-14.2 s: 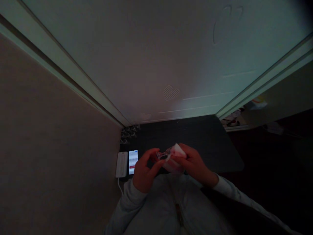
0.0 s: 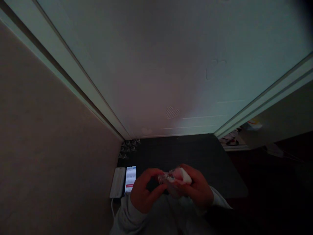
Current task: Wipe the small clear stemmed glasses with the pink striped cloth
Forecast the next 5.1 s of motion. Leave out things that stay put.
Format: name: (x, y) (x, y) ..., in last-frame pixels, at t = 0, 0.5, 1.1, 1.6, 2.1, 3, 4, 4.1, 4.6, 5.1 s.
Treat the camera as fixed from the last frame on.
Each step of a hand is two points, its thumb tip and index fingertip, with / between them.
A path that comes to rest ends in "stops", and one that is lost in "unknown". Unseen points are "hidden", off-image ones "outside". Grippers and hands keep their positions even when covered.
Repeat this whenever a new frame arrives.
small clear stemmed glass: (166, 176) (166, 182) (167, 184) (167, 182) (167, 181) (164, 179) (168, 182) (168, 182) (162, 175) (155, 166)
pink striped cloth: (179, 180) (181, 183) (182, 186) (180, 180) (180, 182) (178, 179) (179, 176) (179, 176) (175, 171) (173, 178)
left hand: (164, 185)/(163, 174) (161, 193)/(159, 177) (159, 189)/(163, 185) (162, 189)/(163, 181) (164, 191)/(164, 180) (162, 182)/(159, 181) (171, 191)/(165, 188) (171, 191)/(166, 184) (163, 182)/(157, 174) (156, 175)/(149, 166)
right hand: (174, 181)/(175, 182) (182, 189)/(178, 189) (177, 190)/(175, 187) (179, 184)/(171, 182) (177, 185)/(175, 187) (174, 183)/(174, 182) (177, 181)/(173, 175) (178, 180)/(173, 174) (176, 180)/(178, 166) (181, 184)/(177, 166)

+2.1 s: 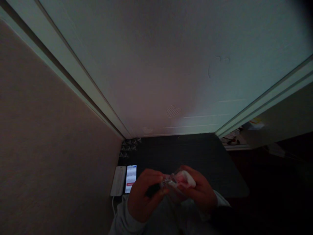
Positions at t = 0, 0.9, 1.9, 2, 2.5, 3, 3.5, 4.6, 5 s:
small clear stemmed glass: (168, 181) (165, 179) (169, 182) (169, 181) (163, 174) (156, 165) (171, 174) (175, 173) (175, 170)
pink striped cloth: (181, 181) (179, 179) (180, 176) (180, 175) (176, 170) (174, 178) (174, 169) (172, 180) (173, 186)
left hand: (165, 191)/(165, 180) (162, 181)/(160, 181) (172, 190)/(166, 187) (172, 191)/(167, 183) (164, 181)/(158, 173) (157, 174)/(150, 165) (173, 185)/(166, 176) (153, 169)/(154, 175) (153, 170)/(155, 173)
right hand: (178, 185)/(176, 187) (175, 183)/(175, 182) (178, 181)/(174, 175) (178, 180)/(174, 173) (177, 180)/(179, 166) (183, 184)/(178, 165) (180, 181)/(174, 161) (175, 173)/(171, 173) (174, 174)/(171, 181)

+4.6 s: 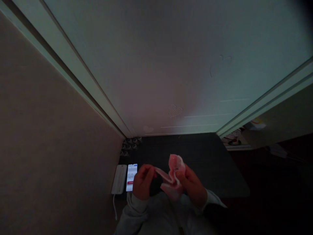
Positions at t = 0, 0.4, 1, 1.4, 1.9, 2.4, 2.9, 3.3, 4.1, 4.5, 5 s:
small clear stemmed glass: (176, 171) (176, 168) (169, 167) (168, 167) (166, 167) (164, 170) (160, 168) (159, 170) (169, 175) (171, 173) (171, 172)
pink striped cloth: (173, 178) (174, 183) (173, 185) (171, 185) (175, 185) (173, 185) (170, 187) (164, 187) (167, 193) (167, 192) (166, 190)
left hand: (154, 167)/(155, 173) (154, 168)/(156, 171) (169, 179)/(168, 174) (163, 175)/(164, 176) (169, 181)/(168, 182) (170, 178)/(168, 174) (167, 174)/(167, 172) (164, 175)/(163, 174) (170, 181)/(170, 184) (168, 179)/(171, 181) (168, 187)/(169, 179)
right hand: (176, 171)/(172, 171) (175, 172)/(172, 179) (171, 173)/(166, 179) (169, 174)/(162, 177) (171, 172)/(166, 169) (171, 173)/(166, 174) (172, 173)/(168, 173) (174, 173)/(170, 168) (171, 178)/(166, 168) (174, 179)/(170, 169) (175, 174)/(170, 164)

